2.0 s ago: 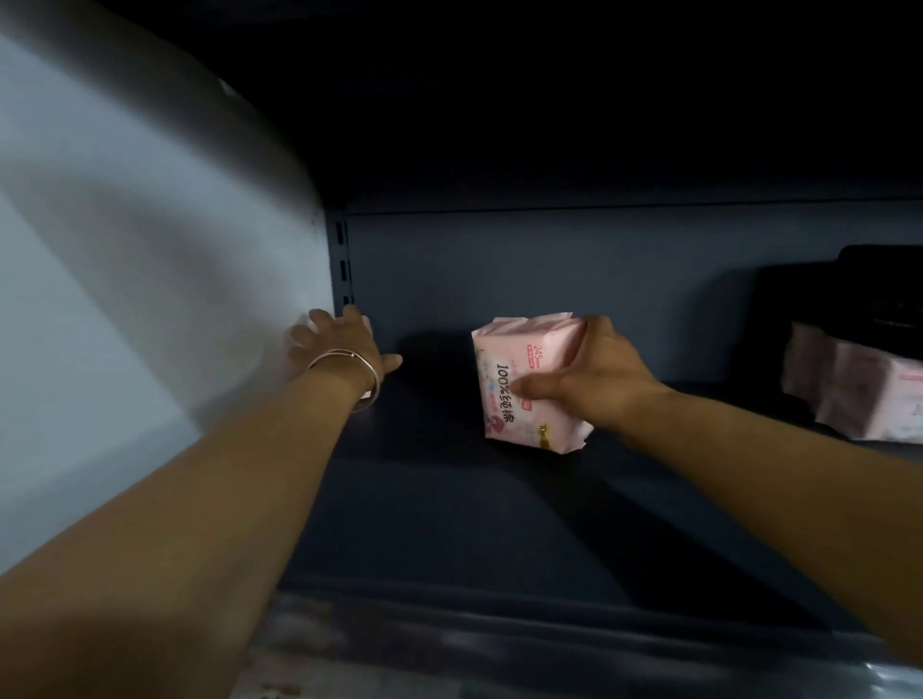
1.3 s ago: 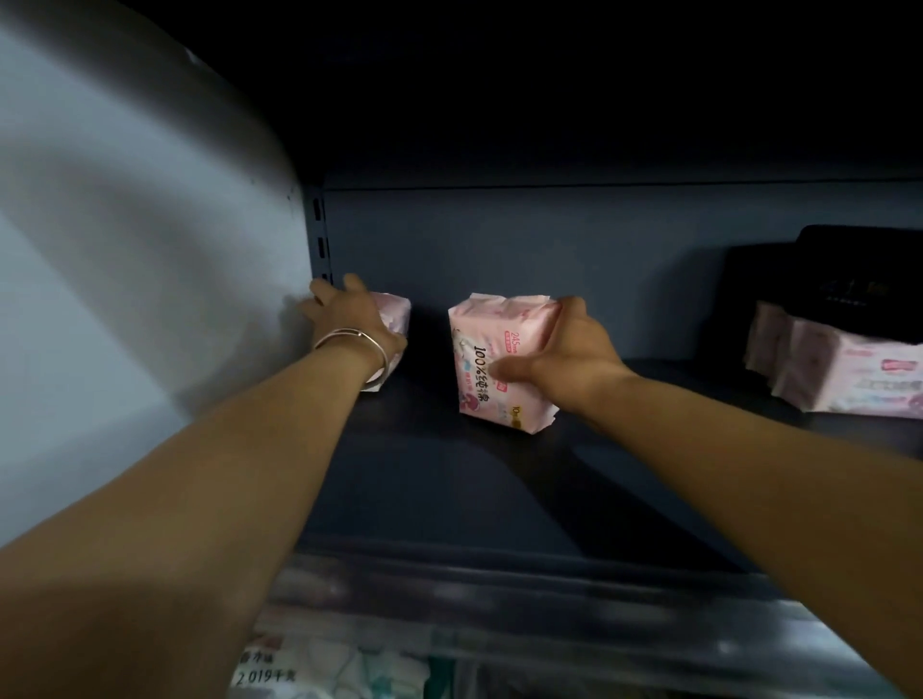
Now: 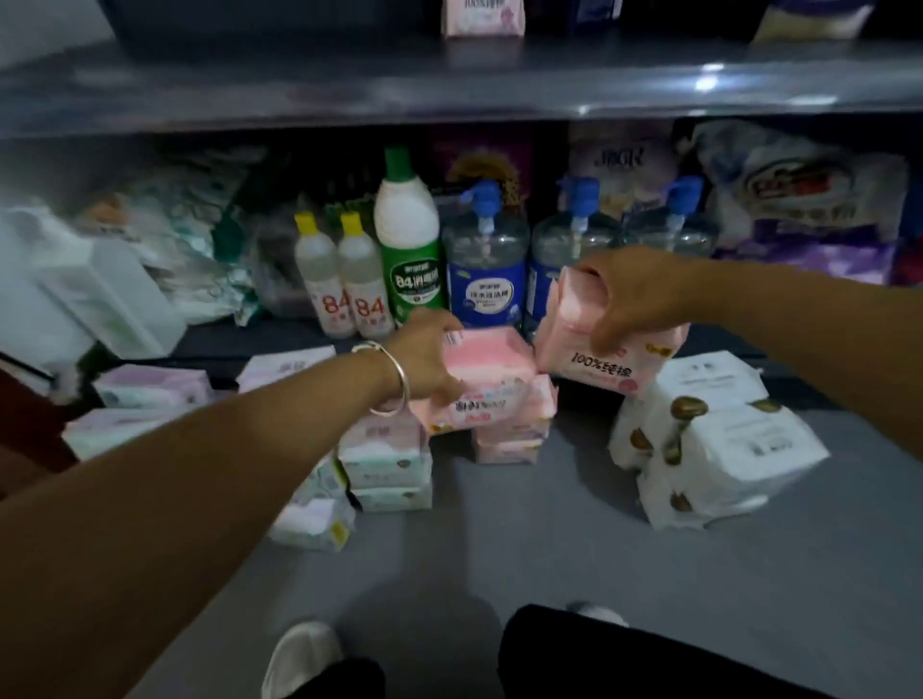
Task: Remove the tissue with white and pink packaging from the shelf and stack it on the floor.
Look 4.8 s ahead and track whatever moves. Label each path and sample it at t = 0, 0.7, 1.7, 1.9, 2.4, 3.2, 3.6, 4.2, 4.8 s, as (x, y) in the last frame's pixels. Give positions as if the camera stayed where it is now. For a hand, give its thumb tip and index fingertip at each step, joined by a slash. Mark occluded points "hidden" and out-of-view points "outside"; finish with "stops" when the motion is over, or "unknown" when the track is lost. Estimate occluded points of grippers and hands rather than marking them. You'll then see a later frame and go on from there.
pink and white tissue pack: (606, 339) (544, 442) (518, 436) stops
pink and white tissue pack: (476, 378) (501, 474) (523, 479) hidden hidden hidden hidden hidden hidden
pink and white tissue pack: (483, 17) (483, 17) (483, 17) (483, 17) (483, 17) (485, 9) (491, 5) outside outside
dark blue tissue pack: outside outside outside outside outside outside outside outside (559, 22)
left hand: (462, 392)/(460, 326) (505, 496)/(487, 439) (515, 312)/(518, 267) (563, 151)/(564, 114) outside (472, 19)/outside (484, 18)/outside (466, 14)/outside (449, 4)/outside
right hand: (586, 350)/(576, 294) (535, 461)/(521, 401) (571, 286)/(560, 248) (613, 131)/(603, 102) outside outside outside outside outside

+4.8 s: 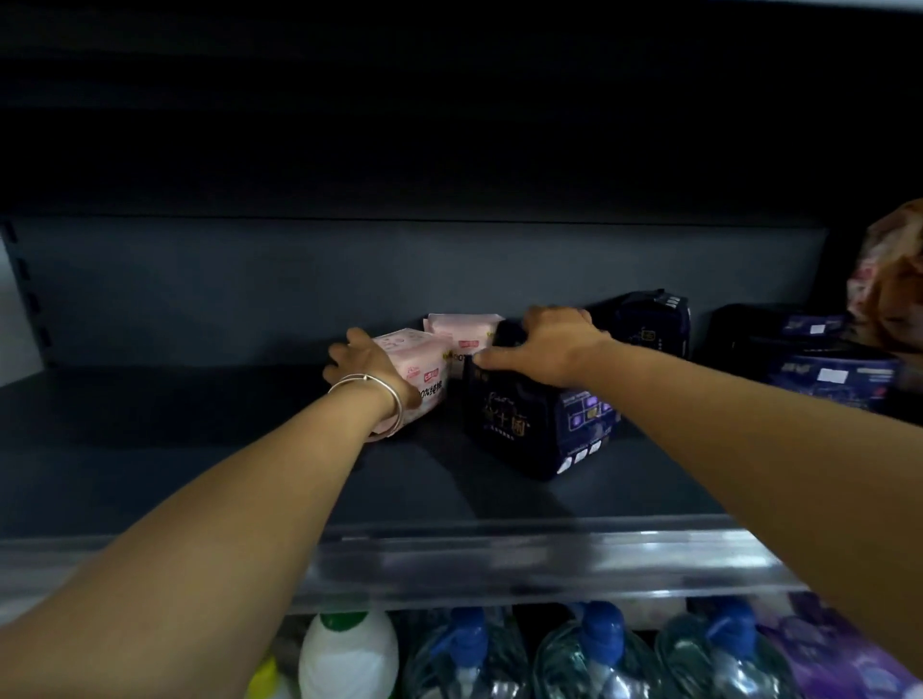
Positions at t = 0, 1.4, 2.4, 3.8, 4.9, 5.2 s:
pink and white tissue pack: (411, 372) (393, 351) (397, 395) outside outside outside
pink and white tissue pack: (464, 339) (441, 355) (604, 417) outside outside outside
left hand: (423, 399)/(362, 346) (405, 371)/(356, 332) (398, 437)/(304, 331) outside outside outside
right hand: (467, 357)/(521, 336) (457, 365)/(445, 323) (521, 423)/(539, 294) outside outside outside

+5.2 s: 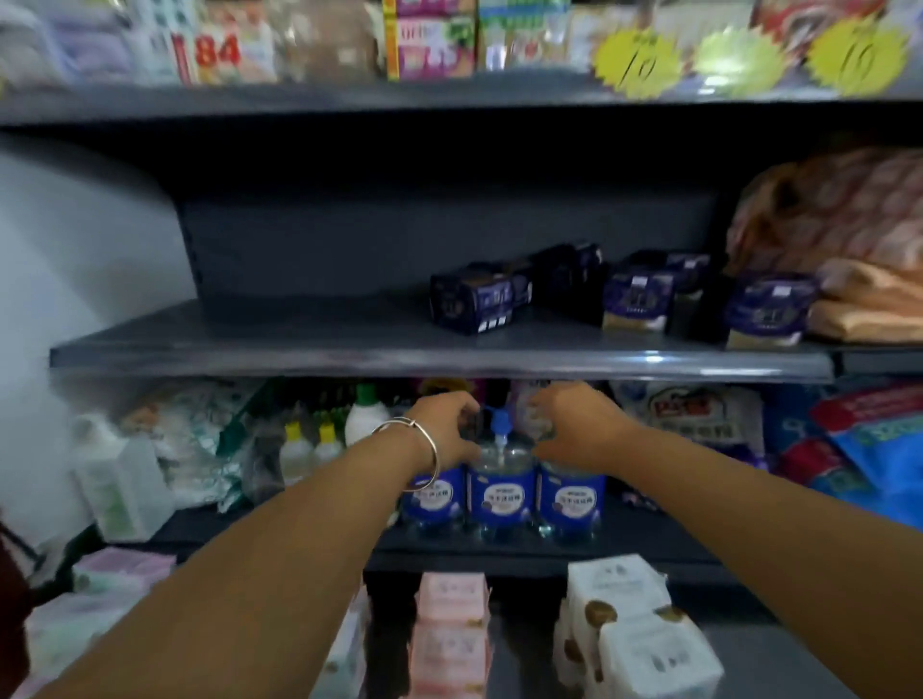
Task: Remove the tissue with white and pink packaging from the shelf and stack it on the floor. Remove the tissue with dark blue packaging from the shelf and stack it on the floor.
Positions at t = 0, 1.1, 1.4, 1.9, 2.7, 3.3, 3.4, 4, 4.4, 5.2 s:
dark blue tissue pack: (472, 300) (487, 311) (472, 308) (472, 306) (521, 292) (694, 503) (729, 545) (778, 668) (740, 676) (722, 672)
dark blue tissue pack: (636, 298) (636, 298) (636, 298) (623, 295) (659, 289) (897, 528) (920, 566) (893, 686) (841, 684) (804, 677)
left hand: (482, 453)/(477, 408) (522, 291)/(502, 263) (528, 292)/(498, 274) (519, 300)/(505, 277) (567, 273)/(558, 263) (763, 458)/(748, 447) (791, 495)/(778, 485) (809, 619)/(803, 614) (777, 648)/(775, 641) (768, 644)/(755, 638)
right hand: (534, 444)/(532, 414) (560, 294)/(578, 259) (579, 289)/(613, 266) (589, 290)/(621, 271) (618, 273)/(638, 248) (819, 483)/(846, 462) (848, 517)/(874, 502) (837, 643)/(860, 636) (792, 645)/(813, 643) outside/(800, 665)

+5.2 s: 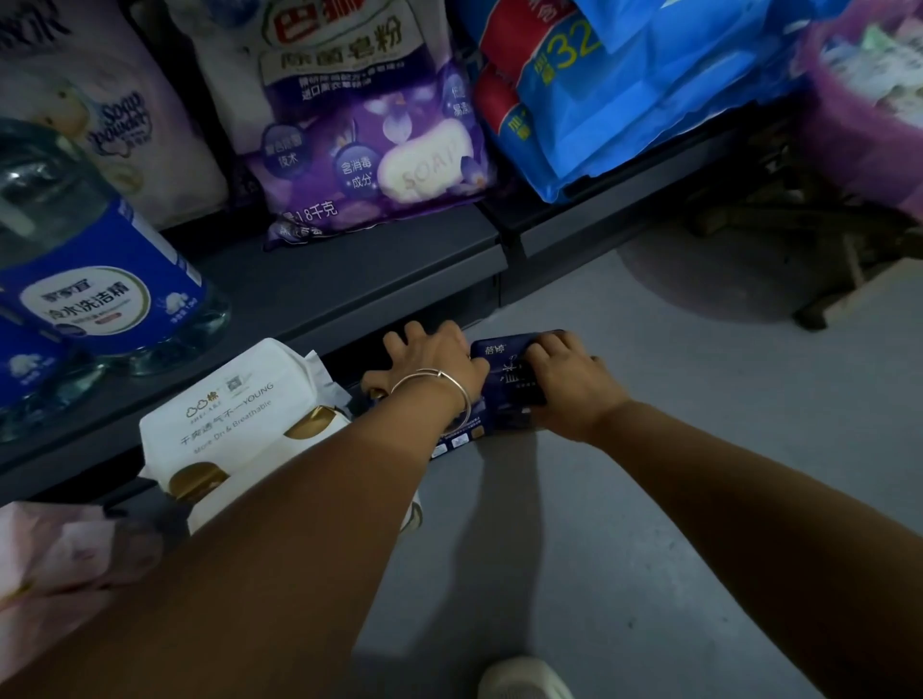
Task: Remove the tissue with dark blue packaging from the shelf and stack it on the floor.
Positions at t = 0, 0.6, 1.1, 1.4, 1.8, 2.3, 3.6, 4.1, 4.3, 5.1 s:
dark blue tissue pack: (440, 408) (443, 392) (468, 313) (410, 345) (417, 407) (421, 420) hidden hidden hidden hidden
dark blue tissue pack: (516, 380) (526, 379) (523, 384) (523, 384) (503, 381) (495, 377) hidden hidden hidden hidden
left hand: (478, 358)/(466, 355) (505, 336)/(503, 333) (531, 370)/(556, 366) (447, 379)/(480, 280) (438, 377)/(442, 333) (437, 403)/(441, 367) unknown
right hand: (521, 407)/(522, 352) (553, 367)/(539, 342) (576, 310)/(544, 294) (539, 346)/(518, 338) (478, 365)/(471, 361) (495, 363)/(505, 346) unknown

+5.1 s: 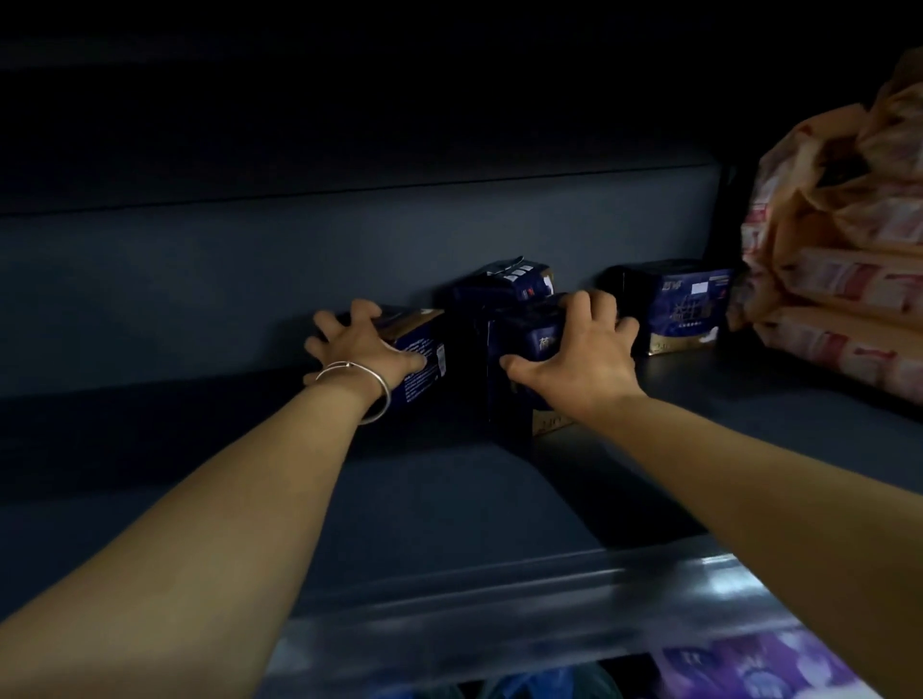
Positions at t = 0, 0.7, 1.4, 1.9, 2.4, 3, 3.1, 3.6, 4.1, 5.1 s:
dark blue tissue pack: (397, 357) (669, 480) outside outside outside outside outside stops
dark blue tissue pack: (537, 368) outside outside outside outside outside outside stops
dark blue tissue pack: (502, 288) (502, 288) (502, 288) (502, 288) (502, 288) (502, 288) (502, 288) (502, 288) (502, 288) (524, 307)
dark blue tissue pack: (674, 307) (674, 307) (674, 307) (674, 307) (674, 307) (674, 307) (674, 307) (674, 307) (674, 307) (654, 309)
left hand: (421, 358)/(378, 314) (663, 432)/(512, 328) outside outside outside outside outside (818, 615)/(764, 543) (609, 339)/(545, 282) (562, 312)/(526, 268)
right hand: (501, 353)/(555, 304) (909, 464)/outside outside outside outside outside outside outside/(884, 519) (685, 364)/(717, 318) (623, 305)/(657, 271)

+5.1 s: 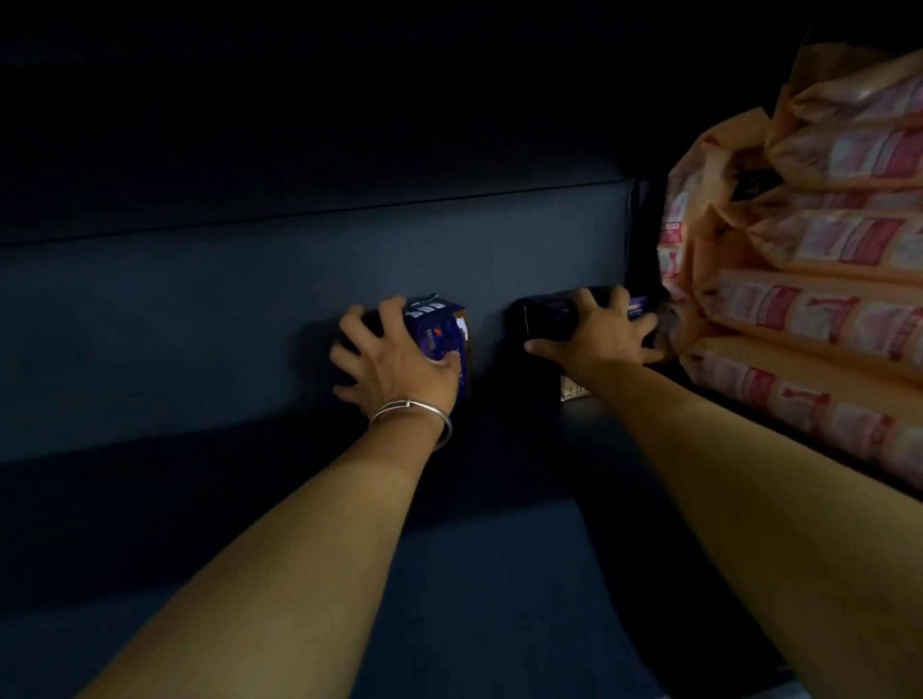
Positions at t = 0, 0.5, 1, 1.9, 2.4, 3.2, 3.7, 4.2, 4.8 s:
dark blue tissue pack: (425, 349) (438, 352) (430, 392) outside outside outside outside outside outside
dark blue tissue pack: (574, 343) (543, 365) (580, 423) hidden hidden hidden hidden hidden hidden
left hand: (453, 356)/(406, 306) (474, 375)/(429, 311) (486, 435)/(413, 348) unknown
right hand: (528, 343)/(567, 302) (519, 353)/(553, 313) (540, 420)/(596, 341) unknown

